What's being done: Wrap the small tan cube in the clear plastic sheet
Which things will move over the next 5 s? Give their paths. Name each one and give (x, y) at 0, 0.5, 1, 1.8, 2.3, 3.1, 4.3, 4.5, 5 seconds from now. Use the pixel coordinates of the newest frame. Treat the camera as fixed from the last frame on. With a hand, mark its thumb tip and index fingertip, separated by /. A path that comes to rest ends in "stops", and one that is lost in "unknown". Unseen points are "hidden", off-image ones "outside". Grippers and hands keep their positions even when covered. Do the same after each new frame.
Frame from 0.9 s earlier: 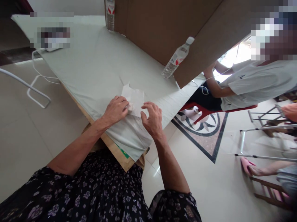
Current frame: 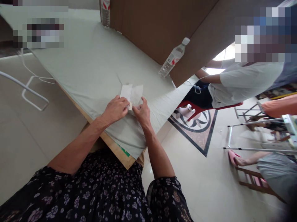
small tan cube with red print: (130, 107) (130, 107) hidden hidden (130, 109) (131, 110) (123, 114) (124, 111) (126, 109)
clear plastic sheet: (132, 96) (132, 97) (131, 95) (128, 94) (130, 96) (130, 96) (126, 111) (126, 110) (126, 107)
left hand: (125, 107)/(129, 107) (125, 107)/(128, 107) (126, 107)/(129, 108) (126, 105)/(125, 104) (127, 106)/(127, 104) (127, 107)/(133, 97) (122, 110)/(125, 104) (121, 113)/(126, 103) (123, 101)/(118, 105)
right hand: (133, 106)/(140, 97) (133, 106)/(141, 97) (133, 102)/(140, 92) (128, 110)/(129, 94) (135, 101)/(139, 95) (129, 93)/(133, 88) (127, 113)/(124, 108) (128, 112)/(123, 107) (128, 99)/(128, 101)

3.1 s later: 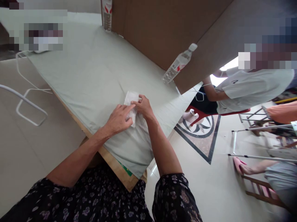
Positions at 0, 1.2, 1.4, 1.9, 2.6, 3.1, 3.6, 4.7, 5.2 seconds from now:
small tan cube with red print: (132, 121) (124, 125) (125, 122) (127, 120) (127, 119) (127, 119) (127, 118) (126, 114) (127, 112)
clear plastic sheet: (131, 104) (127, 123) (127, 121) (128, 118) (127, 113) stops
left hand: (129, 118)/(135, 106) (123, 121)/(126, 114) (122, 124)/(127, 113) (124, 111)/(119, 116) (128, 118)/(128, 104) (127, 117)/(127, 104) (128, 117)/(128, 104) (124, 108)/(126, 102) (124, 113)/(124, 100)
right hand: (131, 101)/(135, 95) (129, 125)/(125, 119) (129, 123)/(124, 117) (130, 110)/(129, 111) (130, 113)/(131, 105) (130, 115)/(133, 106) (128, 105)/(128, 103) (129, 113)/(126, 115) (130, 116)/(135, 101)

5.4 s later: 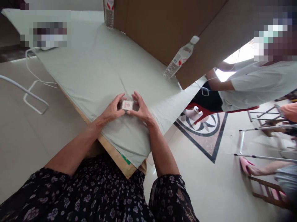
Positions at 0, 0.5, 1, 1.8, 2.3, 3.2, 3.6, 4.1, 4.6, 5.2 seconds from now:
small tan cube with red print: (128, 106) (128, 105) (128, 105) (124, 104) (124, 108) (128, 109) (134, 109) stops
clear plastic sheet: (128, 106) (128, 105) (128, 104) (126, 103) (130, 104) (135, 98) (137, 100) (136, 100) (135, 97) (134, 103)
left hand: (123, 111)/(124, 94) (124, 110)/(124, 94) (124, 109)/(124, 93) (126, 109)/(125, 94) (129, 109)/(126, 94) (129, 110)/(129, 104) (125, 104)/(124, 105) (112, 97)/(114, 96) (129, 97)/(129, 97) (126, 114)/(129, 105)
right hand: (125, 112)/(131, 91) (125, 109)/(130, 96) (127, 108)/(131, 97) (129, 104)/(128, 108) (135, 85)/(134, 88) (132, 99)/(137, 100) (145, 101)/(144, 104) (156, 101)/(156, 99) (140, 99)/(137, 99) (137, 112)/(136, 108)

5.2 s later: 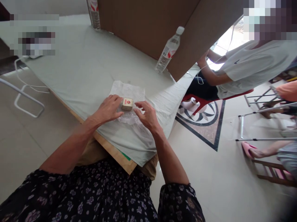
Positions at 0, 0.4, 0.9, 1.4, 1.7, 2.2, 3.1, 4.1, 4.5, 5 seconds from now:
small tan cube with red print: (128, 104) (142, 98) (152, 101) (152, 101) (152, 101) (152, 101) (135, 97) (123, 102) (123, 103) (125, 101)
clear plastic sheet: (128, 100) (123, 100) (123, 100) (123, 100) (123, 100) (123, 100) (123, 100) (123, 100) (122, 99) (121, 91)
left hand: (122, 112)/(124, 103) (125, 115)/(120, 101) (124, 114)/(119, 101) (123, 109)/(120, 97) (119, 107)/(115, 97) (117, 100)/(115, 95) (120, 114)/(119, 97) (118, 114)/(119, 96) (116, 109)/(117, 98) (123, 104)/(122, 103)
right hand: (133, 109)/(131, 105) (138, 101)/(142, 93) (136, 104)/(135, 95) (128, 106)/(127, 99) (128, 104)/(128, 98) (128, 105)/(128, 98) (137, 103)/(141, 94) (126, 109)/(127, 96) (128, 117)/(125, 118) (128, 100)/(129, 102)

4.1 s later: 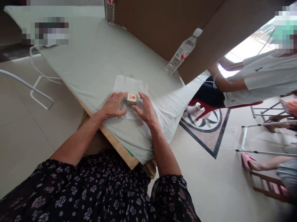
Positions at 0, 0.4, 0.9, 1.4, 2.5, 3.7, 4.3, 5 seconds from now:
small tan cube with red print: (132, 99) (132, 101) (134, 99) (133, 103) (132, 106) (123, 105) hidden hidden
clear plastic sheet: (131, 96) (132, 97) (132, 89) (133, 92) (133, 95) (132, 94) (137, 93) (139, 95)
left hand: (125, 111)/(128, 93) (124, 105)/(126, 95) (131, 101)/(131, 100) (134, 100)/(132, 100) (130, 102)/(128, 103) (118, 102)/(111, 100) (124, 100)/(122, 100) (128, 104)/(130, 104)
right hand: (134, 107)/(136, 94) (135, 115)/(131, 116) (137, 98)/(138, 100) (136, 100)/(137, 102) (140, 100)/(139, 100) (129, 105)/(125, 104) (129, 104)/(127, 105) (133, 109)/(128, 108)

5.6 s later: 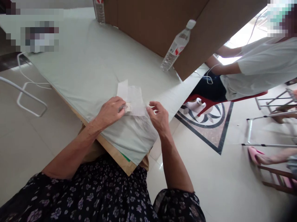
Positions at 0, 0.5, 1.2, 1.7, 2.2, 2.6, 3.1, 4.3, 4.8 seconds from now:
clear plastic sheet: (131, 99) (130, 98) (129, 95) (125, 92) (125, 93) (126, 96) (127, 96) (126, 110) (125, 103)
left hand: (122, 108)/(125, 107) (123, 107)/(126, 108) (124, 108)/(128, 109) (124, 108)/(128, 99) (125, 107)/(123, 106) (124, 108)/(124, 106) (125, 108)/(128, 105) (122, 109)/(123, 104) (125, 108)/(124, 102)
right hand: (145, 107)/(146, 104) (134, 104)/(143, 97) (131, 103)/(138, 91) (125, 106)/(126, 94) (129, 111)/(125, 94) (132, 99)/(136, 94) (126, 94)/(131, 96) (126, 113)/(124, 106) (127, 102)/(126, 103)

